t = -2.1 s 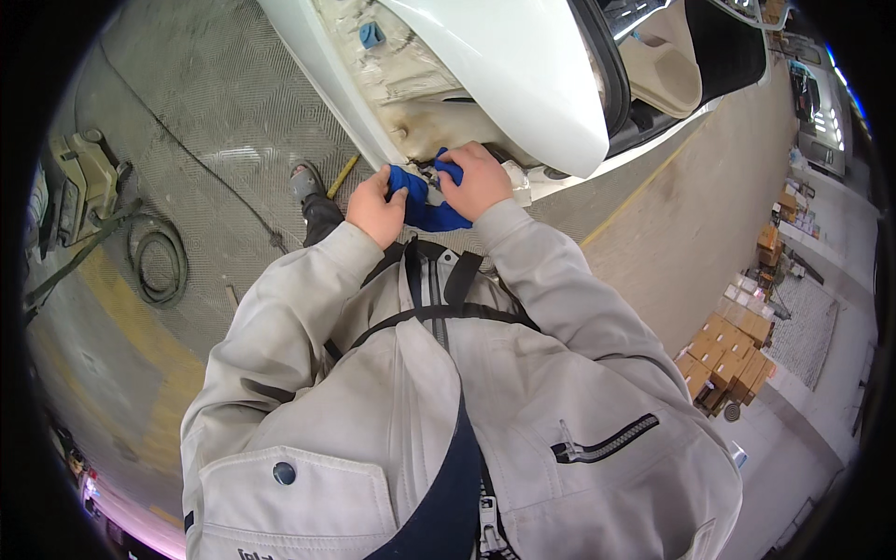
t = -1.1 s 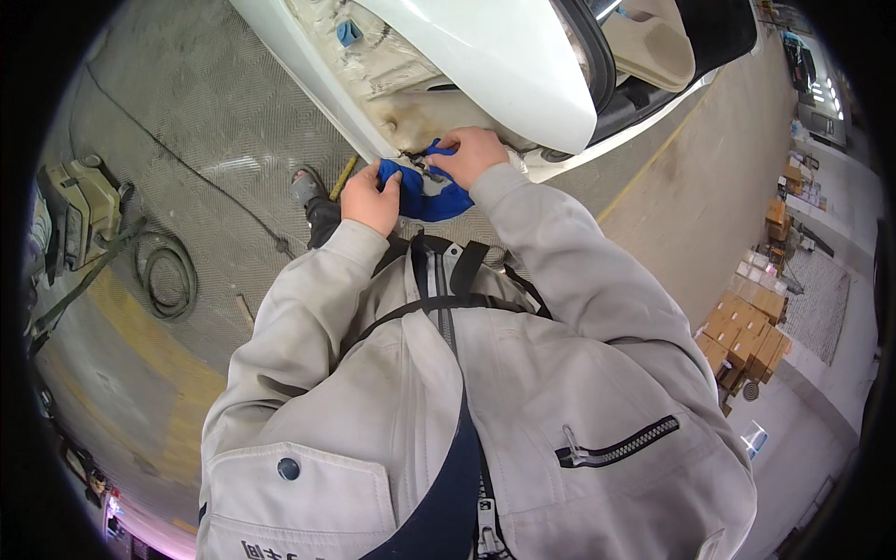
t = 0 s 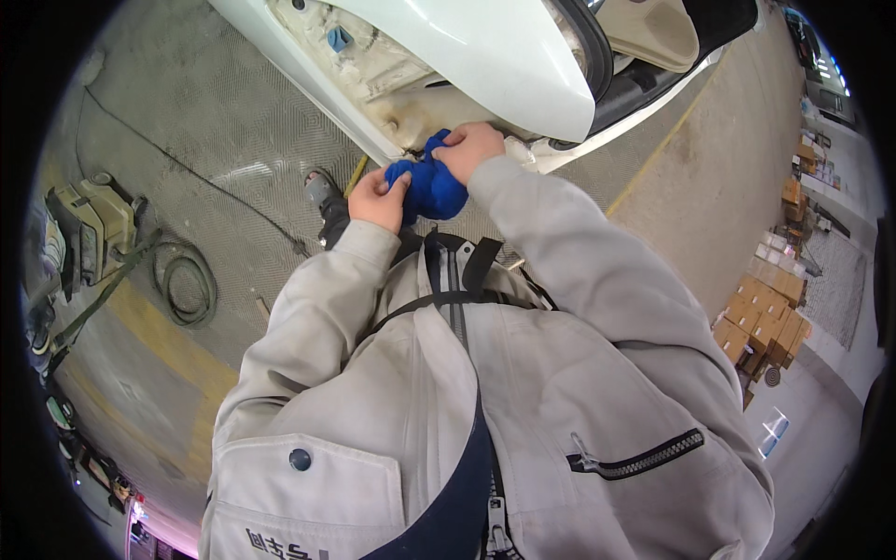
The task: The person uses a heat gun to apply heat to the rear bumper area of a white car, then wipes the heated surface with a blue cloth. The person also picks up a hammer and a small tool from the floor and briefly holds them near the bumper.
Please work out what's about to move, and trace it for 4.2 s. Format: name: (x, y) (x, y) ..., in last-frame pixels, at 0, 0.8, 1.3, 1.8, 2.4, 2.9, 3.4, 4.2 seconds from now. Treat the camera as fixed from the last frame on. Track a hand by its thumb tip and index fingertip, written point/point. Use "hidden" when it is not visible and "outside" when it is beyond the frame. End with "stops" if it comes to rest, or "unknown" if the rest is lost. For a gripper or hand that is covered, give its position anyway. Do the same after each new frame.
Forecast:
blue cloth: (431, 185) (429, 185) (420, 183) (414, 186) (415, 183) (411, 180) (394, 184) (347, 177)
left hand: (403, 175)/(399, 173) (407, 170)/(395, 177) (404, 168)/(387, 177) (392, 172)/(375, 179) (394, 169)/(378, 178) (391, 171)/(373, 174) (378, 171)/(369, 174) (322, 163)/(327, 162)
right hand: (436, 154)/(448, 146) (435, 162)/(448, 155) (433, 155)/(447, 153) (432, 158)/(454, 158) (428, 155)/(457, 152) (428, 154)/(452, 150) (424, 184)/(433, 174) (393, 181)/(403, 175)

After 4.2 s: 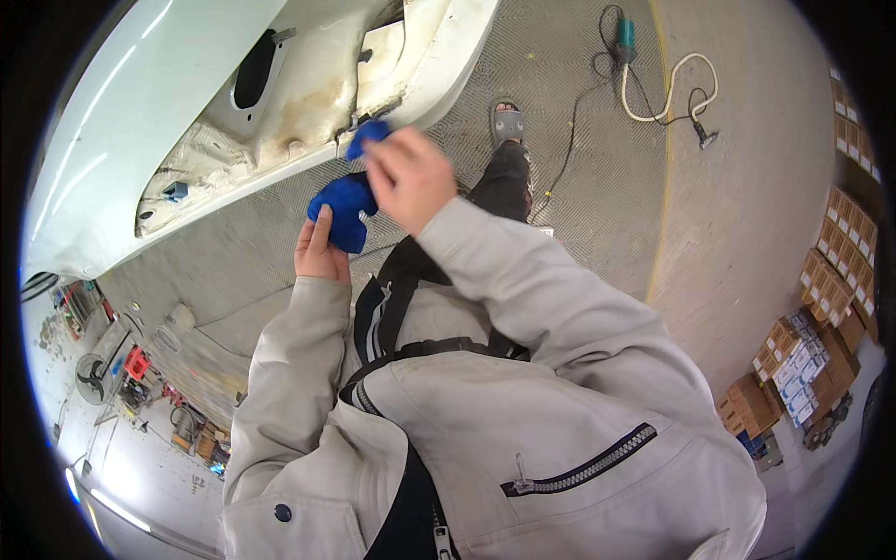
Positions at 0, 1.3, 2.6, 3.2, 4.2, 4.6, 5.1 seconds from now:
blue cloth: (346, 200) (364, 213) (379, 213) (336, 228) (401, 180) (402, 183) (413, 167)
left hand: (327, 210)/(331, 202) (345, 233)/(351, 216) (358, 224)/(364, 206) (358, 232)/(315, 191) (390, 208)/(359, 129) (396, 212)/(353, 133) (410, 203)/(361, 137)
right hand: (372, 161)/(370, 149) (382, 130)/(377, 115) (377, 116)/(374, 107) (367, 115)/(375, 102) (382, 99)/(402, 71) (380, 98)/(404, 71) (375, 112)/(395, 81)

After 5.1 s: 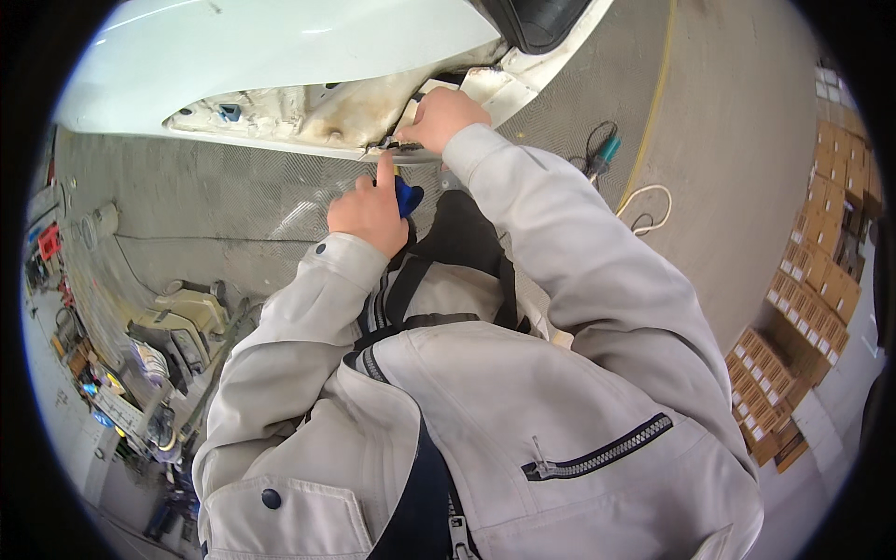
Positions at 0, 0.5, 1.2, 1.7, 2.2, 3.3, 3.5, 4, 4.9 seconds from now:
blue cloth: (406, 196) (418, 196) (353, 217) (411, 188) (345, 216) (385, 230) (392, 236) (223, 247) (236, 69)
left hand: (390, 221)/(380, 153) (408, 222)/(381, 156) (401, 204)/(388, 144) (403, 215)/(381, 143) (383, 193)/(382, 141) (396, 252)/(363, 224) (416, 252)/(386, 225) (250, 263)/(122, 197) (399, 273)/(393, 257)
right hand: (399, 140)/(423, 122) (399, 138)/(424, 118) (403, 131)/(436, 126) (403, 133)/(430, 128) (399, 137)/(422, 136) (430, 136)/(450, 145) (465, 212)/(470, 194) (543, 223)/(562, 173) (574, 341)/(577, 338)

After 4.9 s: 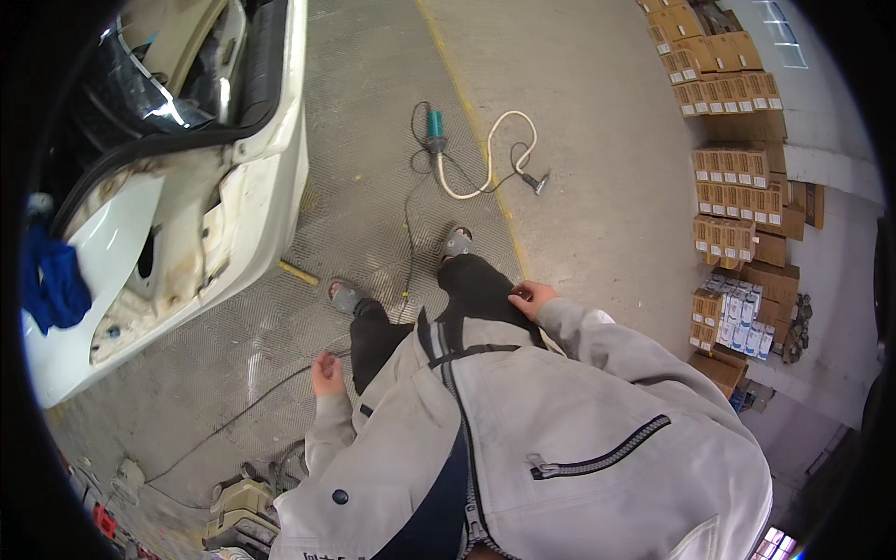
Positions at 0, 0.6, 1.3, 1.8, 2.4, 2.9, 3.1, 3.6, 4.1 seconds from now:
yellow-handled hammer: (295, 270) (295, 270) (295, 270) (295, 270) (310, 271) (362, 351) (326, 438) (262, 517) (236, 435)
metal heat gun with hose: (536, 182) (536, 182) (539, 185) (568, 178) (575, 159) (483, 166) (373, 233) (229, 252) (218, 237)
left hand: (333, 360)/(321, 351) (401, 381)/(396, 395) (376, 452)/(383, 469) (312, 324)/(312, 331) (325, 297)/(328, 304) (400, 374)/(397, 371) (409, 430)/(383, 423) (310, 462)/(291, 457) (278, 405)/(277, 399)
right hand: (511, 299)/(515, 293) (529, 214)/(522, 216) (533, 183)/(526, 186) (564, 187)/(560, 189) (572, 172)/(567, 174) (491, 205)/(491, 185) (407, 244)/(404, 232) (270, 250)/(282, 241) (261, 240)/(270, 224)

